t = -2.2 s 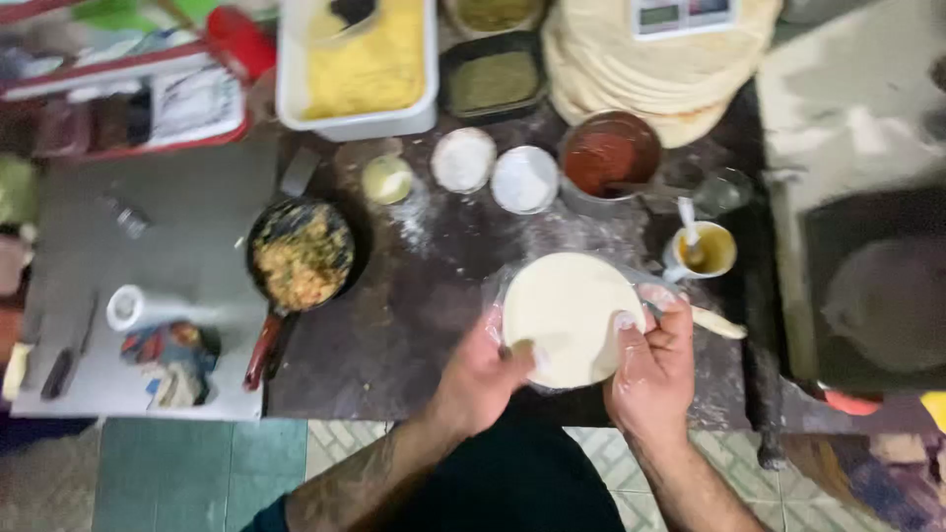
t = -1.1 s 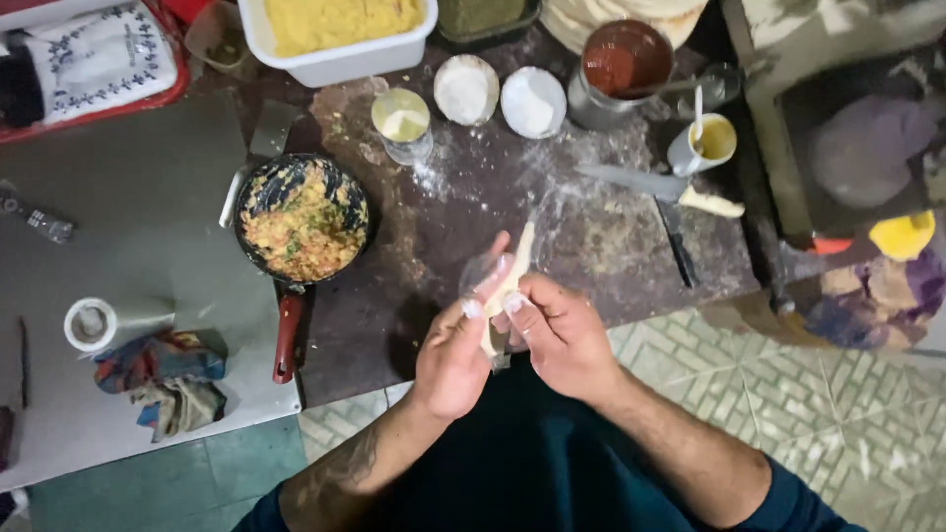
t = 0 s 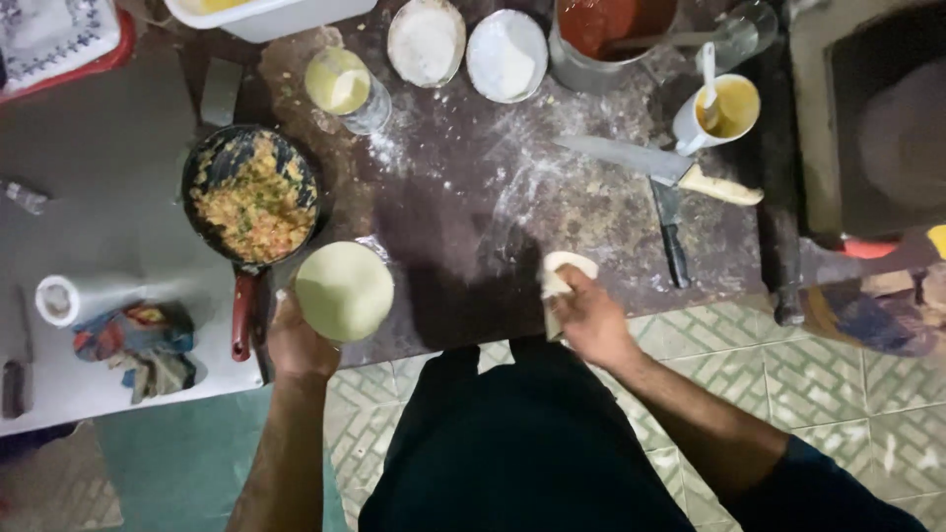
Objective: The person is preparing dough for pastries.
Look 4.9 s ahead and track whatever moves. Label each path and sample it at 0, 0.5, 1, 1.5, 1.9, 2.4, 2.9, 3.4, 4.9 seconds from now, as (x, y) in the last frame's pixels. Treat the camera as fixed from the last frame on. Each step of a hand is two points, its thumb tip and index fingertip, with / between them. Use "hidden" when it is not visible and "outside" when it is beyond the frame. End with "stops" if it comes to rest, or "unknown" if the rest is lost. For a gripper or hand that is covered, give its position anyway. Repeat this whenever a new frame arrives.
single round dough disc: (563, 284) (317, 324) (329, 365) (305, 291) (358, 276) (431, 204) (497, 209) stops
stack of dough discs on plastic wrap: (344, 291) (329, 273) stops
dark wooden rolling pin: (778, 214) (778, 214) (778, 214) (778, 214) (778, 214) (778, 214) (778, 214) (778, 214) (801, 300)
left hand: (282, 291)/(308, 268) (228, 338)/(306, 272) (288, 376)/(322, 351) (269, 295)/(301, 273) (329, 290)/(344, 281) (430, 233)/(425, 198) (498, 205)/(475, 168) (509, 267)/(506, 254) (465, 221)/(462, 212)
right hand: (555, 294)/(551, 285) (362, 183)/(365, 163) (315, 106)/(320, 105) (370, 126)/(377, 123) (520, 205)/(522, 191) (468, 271)/(472, 232) (573, 277)/(578, 248) (561, 264)/(565, 235) (804, 391)/(799, 377)

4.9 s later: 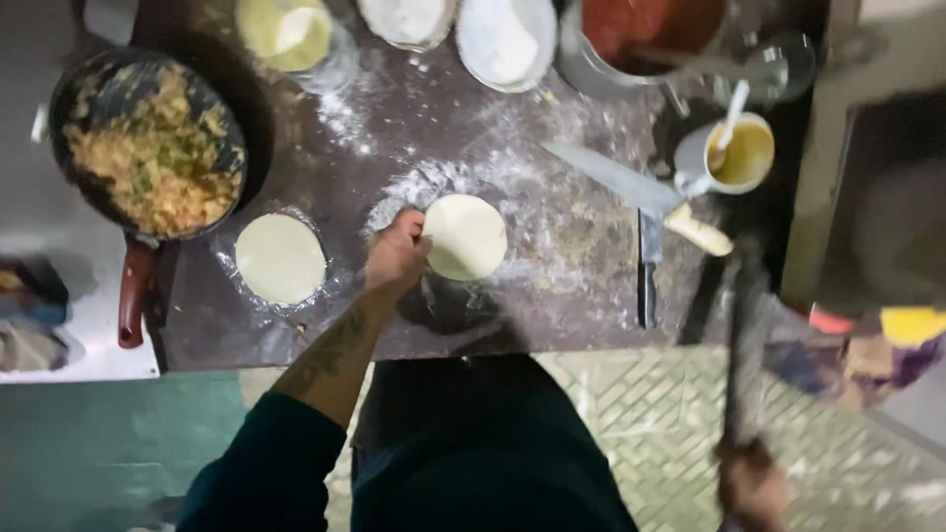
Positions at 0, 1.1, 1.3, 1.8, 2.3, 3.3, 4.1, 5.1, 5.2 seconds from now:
single round dough disc: (463, 236) (463, 238) (463, 238) (463, 238) (463, 238) (463, 238) (467, 260) (458, 226) (458, 226)
dark wooden rolling pin: (743, 377) (464, 232) (457, 238) (469, 274) (486, 298) (453, 180) (625, 224) (482, 266) (468, 243)
left hand: (430, 237)/(428, 224) (430, 230)/(400, 175) (433, 214)/(398, 157) (434, 304)/(403, 259) (405, 322)/(402, 287) (406, 161)/(384, 119) (457, 218)/(455, 212) (423, 264)/(415, 223) (407, 259)/(410, 212)
right hand: (724, 461)/(723, 447) (497, 210)/(535, 159) (483, 236)/(520, 181) (494, 288)/(524, 238) (547, 314)/(547, 283) (516, 138)/(539, 109) (641, 333)/(666, 309) (518, 298)/(514, 251) (510, 258)/(497, 231)

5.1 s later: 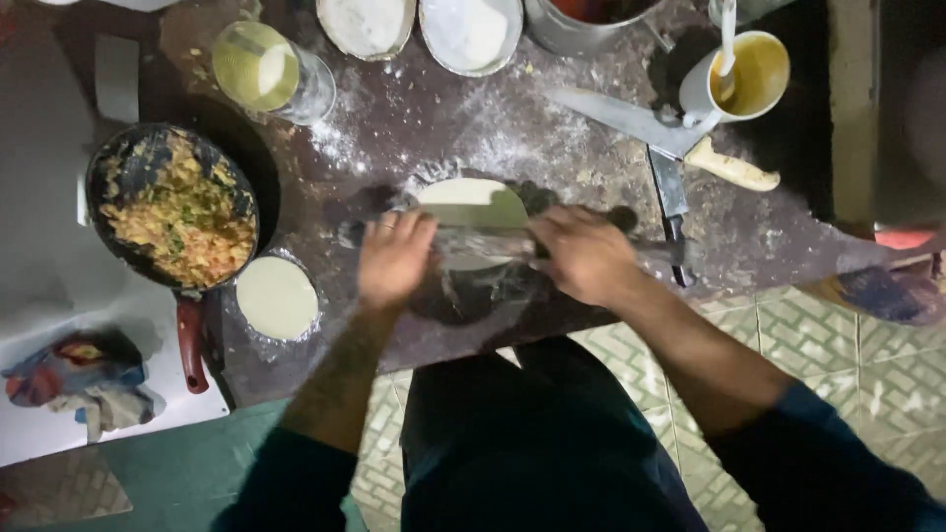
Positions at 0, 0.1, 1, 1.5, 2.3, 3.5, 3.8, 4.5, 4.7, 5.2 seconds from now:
dark wooden rolling pin: (500, 244) (481, 223) (488, 239) (493, 249) (474, 186) (476, 236) (482, 241) (509, 287) (520, 207) (529, 173)
left hand: (444, 254)/(428, 214) (427, 253)/(421, 204) (444, 274)/(425, 220) (407, 273)/(400, 245) (423, 178)/(383, 122) (427, 256)/(420, 215) (456, 237)/(428, 182) (429, 270)/(432, 236) (460, 207)/(456, 157) (489, 143)/(460, 73)
right hand: (545, 269)/(532, 222) (530, 229)/(511, 205) (503, 260)/(524, 214) (557, 264)/(550, 231) (541, 185)/(561, 154) (528, 262)/(527, 223) (503, 253)/(521, 196) (579, 321)/(575, 279) (559, 254)/(591, 204) (575, 196)/(607, 161)

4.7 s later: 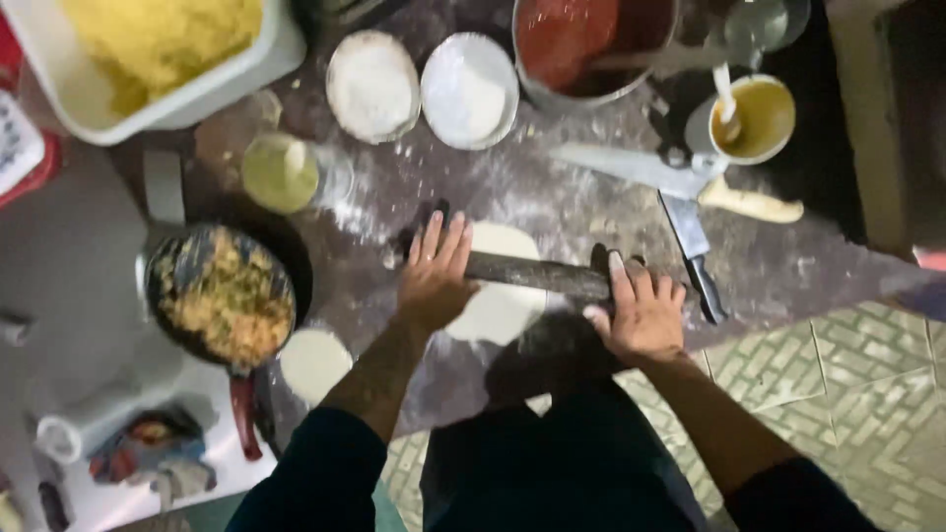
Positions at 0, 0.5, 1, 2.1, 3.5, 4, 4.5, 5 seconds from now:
single round dough disc: (494, 285) (494, 285) (494, 285) (494, 285) (494, 285) (493, 255) (493, 388) (501, 351)
dark wooden rolling pin: (541, 275) (546, 237) (535, 281) (494, 268) (877, 161) (832, 184) stops
small white round pie tin: (469, 90) (469, 90) (469, 90) (469, 90) (469, 90) (464, 57) (489, 185) (489, 185)
left hand: (481, 272)/(471, 224) (502, 205)/(464, 144) (487, 328)/(459, 282) (440, 362)/(407, 334) (472, 331)/(441, 297) (455, 212)/(450, 206) (485, 388)/(503, 356) (452, 346)/(474, 303)
right hand: (588, 311)/(615, 257) (598, 250)/(627, 211) (596, 270)/(563, 234) (537, 275)/(509, 242) (865, 236)/(919, 218) (503, 96)/(513, 113) (559, 236)/(565, 230) (581, 317)/(548, 304)

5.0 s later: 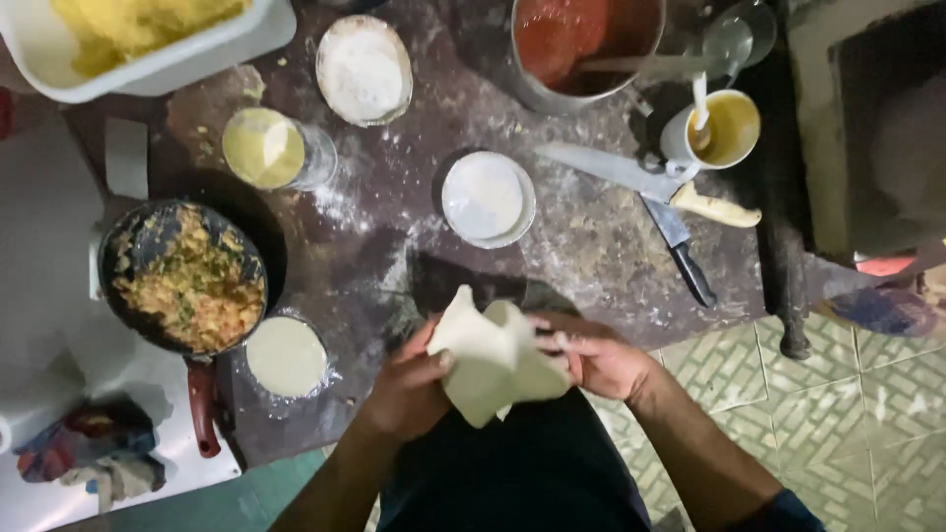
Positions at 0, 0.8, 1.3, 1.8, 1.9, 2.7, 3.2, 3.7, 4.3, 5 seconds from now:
single round dough disc: (495, 359) (493, 201) (493, 198) (489, 201) (492, 206) (488, 227) (485, 234) (472, 243) (480, 245) (487, 248)
left hand: (449, 351)/(469, 310) (444, 208)/(445, 193) (502, 223)/(507, 192) (514, 234)/(506, 221) (511, 234)/(507, 228) (504, 247)/(499, 237) (498, 268)/(493, 247) (503, 252)/(505, 244) (499, 262)/(495, 235) (503, 273)/(495, 246)
right hand: (568, 330)/(533, 319) (547, 187)/(552, 187) (547, 198)/(547, 210) (522, 182)/(528, 177) (510, 180)/(524, 174) (502, 201)/(514, 179) (510, 236)/(537, 233) (497, 242)/(511, 238) (534, 249)/(538, 248) (529, 216)/(533, 206)

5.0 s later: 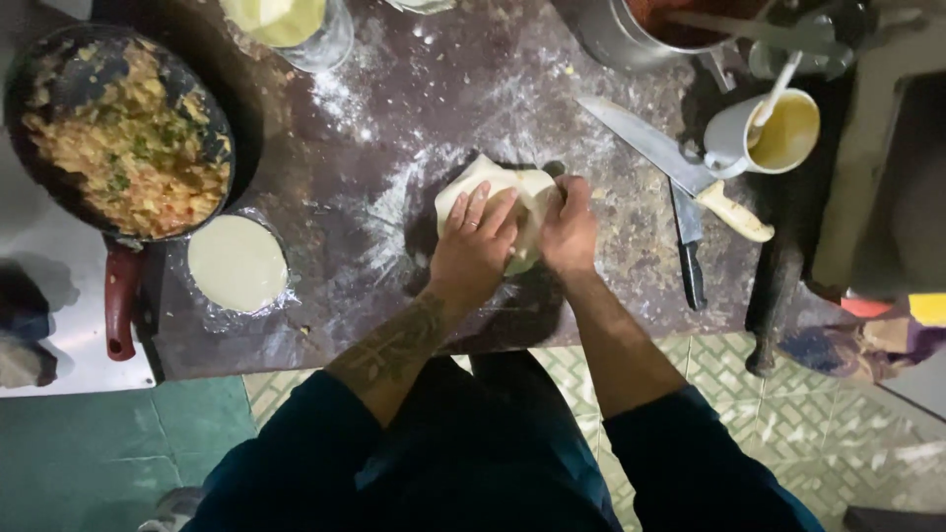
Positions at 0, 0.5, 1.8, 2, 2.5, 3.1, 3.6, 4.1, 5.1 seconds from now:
single round dough disc: (497, 214) (488, 224) (465, 239) (469, 238) (467, 237) (455, 238) (456, 240) (446, 235) (461, 236)
left hand: (518, 246)/(514, 215) (502, 250)/(510, 236) (478, 258)/(481, 213) (478, 261)/(478, 217) (477, 269)/(474, 233) (460, 265)/(447, 230) (464, 269)/(459, 222) (462, 266)/(461, 223) (468, 271)/(478, 240)
right hand: (554, 191)/(560, 182) (528, 183)/(540, 160) (483, 185)/(484, 174) (480, 198)/(475, 169) (480, 221)/(460, 200) (457, 213)/(454, 201) (454, 224)/(452, 181) (450, 194)/(449, 188) (495, 257)/(485, 242)

